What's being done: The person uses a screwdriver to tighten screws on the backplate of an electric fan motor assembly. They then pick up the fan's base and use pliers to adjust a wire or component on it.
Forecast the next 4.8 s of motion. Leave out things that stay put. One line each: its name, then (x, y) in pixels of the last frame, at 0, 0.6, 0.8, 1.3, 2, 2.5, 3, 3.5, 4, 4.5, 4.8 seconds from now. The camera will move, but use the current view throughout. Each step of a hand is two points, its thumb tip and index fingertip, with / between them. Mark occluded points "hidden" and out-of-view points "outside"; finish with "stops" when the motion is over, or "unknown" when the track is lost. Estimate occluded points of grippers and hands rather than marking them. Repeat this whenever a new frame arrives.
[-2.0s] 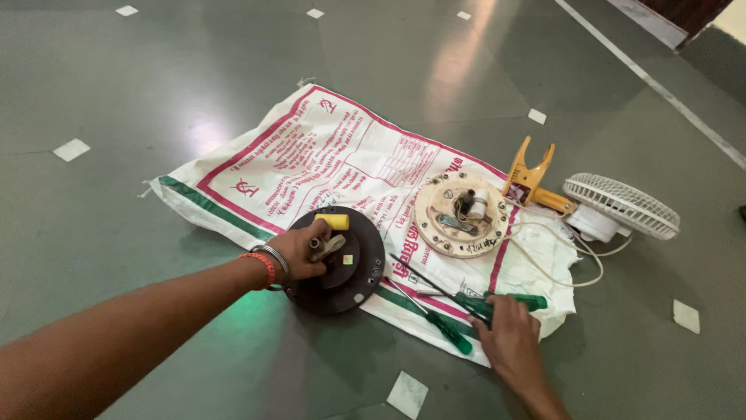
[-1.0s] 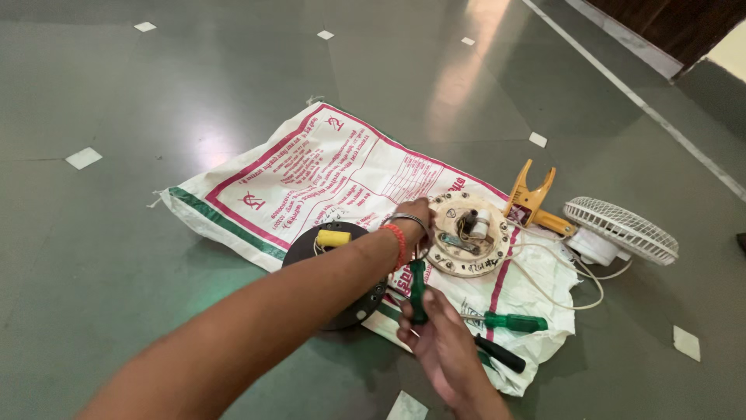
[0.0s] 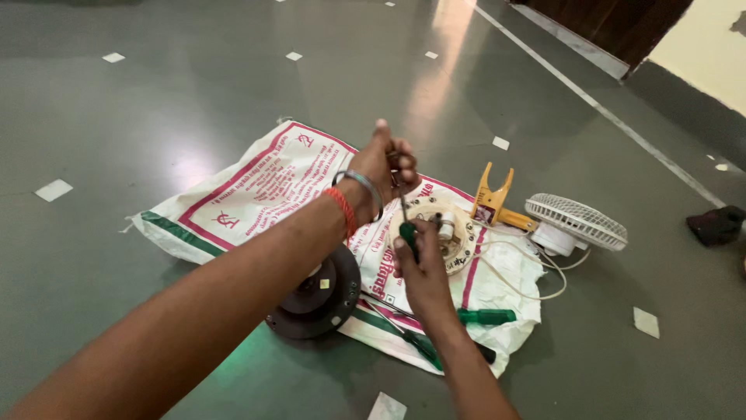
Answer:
green-handled screwdriver with dark shaft: (406, 224) (414, 222) (399, 219) (379, 216) (355, 211) (364, 237) (383, 243) (386, 249) (354, 296) (344, 278) (339, 266)
left hand: (383, 126)/(402, 154) (413, 183)/(430, 198) (409, 180)/(417, 191) (355, 181)/(360, 178) (356, 185)/(364, 167) (366, 255)/(379, 243) (374, 265)/(402, 241) (379, 271)/(396, 248) (342, 324)/(338, 305) (270, 150)/(263, 145) (292, 161)/(283, 152)
right hand: (396, 238)/(403, 227) (397, 238)/(405, 219) (394, 237)/(377, 246) (359, 217)/(347, 240) (357, 226)/(347, 237) (354, 268)/(359, 244) (365, 273)/(372, 251) (358, 277)/(361, 257) (341, 327)/(363, 330) (254, 160)/(290, 193) (264, 163)/(279, 193)

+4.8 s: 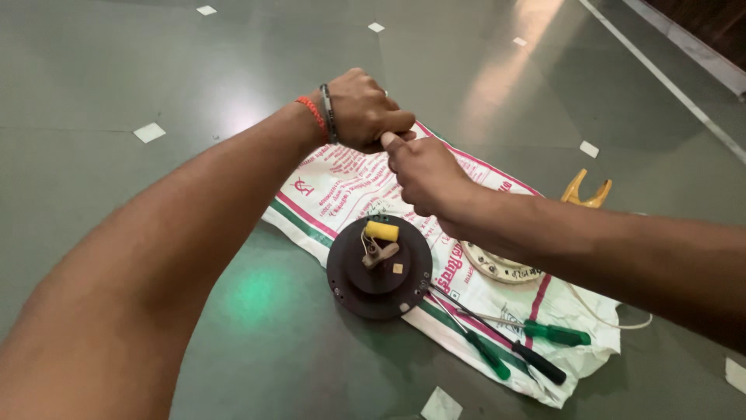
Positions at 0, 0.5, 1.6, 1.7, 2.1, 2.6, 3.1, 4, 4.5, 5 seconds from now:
green-handled screwdriver with dark shaft: (437, 252) (431, 231) (466, 276) (466, 277) (465, 279) (463, 278) (447, 268) (472, 230) (479, 220) (480, 211)
left hand: (404, 136)/(397, 126) (419, 237)/(422, 214) (410, 296)/(387, 272) (409, 297)/(388, 273) (409, 300)/(392, 275) (408, 307)/(394, 279) (429, 297)/(413, 294) (481, 241)/(478, 263) (490, 234)/(493, 249) (497, 233)/(491, 244)
right hand: (385, 135)/(396, 167) (444, 244)/(445, 252) (485, 288)/(482, 277) (486, 290)/(482, 277) (486, 291)/(485, 278) (479, 289)/(480, 274) (463, 276)/(466, 259) (464, 198)/(474, 196) (471, 184)/(479, 184) (477, 181)/(483, 179)

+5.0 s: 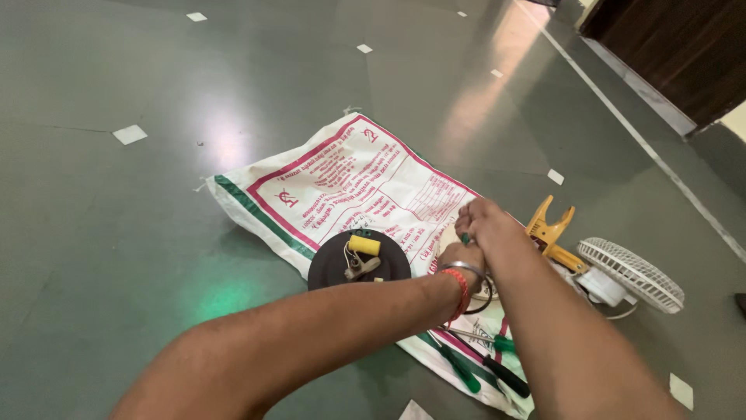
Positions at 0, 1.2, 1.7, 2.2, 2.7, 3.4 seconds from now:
green-handled screwdriver with dark shaft: (466, 238) (439, 203) (455, 293) (453, 283) stops
black round fan motor with yellow capacitor: (359, 268) (359, 268) (367, 284) (366, 282) (370, 287) (373, 287)
left hand: (483, 260)/(476, 270) (437, 241)/(432, 223) (356, 297)/(381, 250) (362, 287)/(380, 244) (371, 298)/(389, 262) (391, 294)/(407, 260)
right hand: (464, 209)/(470, 208) (441, 196)/(429, 207) (462, 305)/(463, 290) (460, 280)/(461, 279) stops

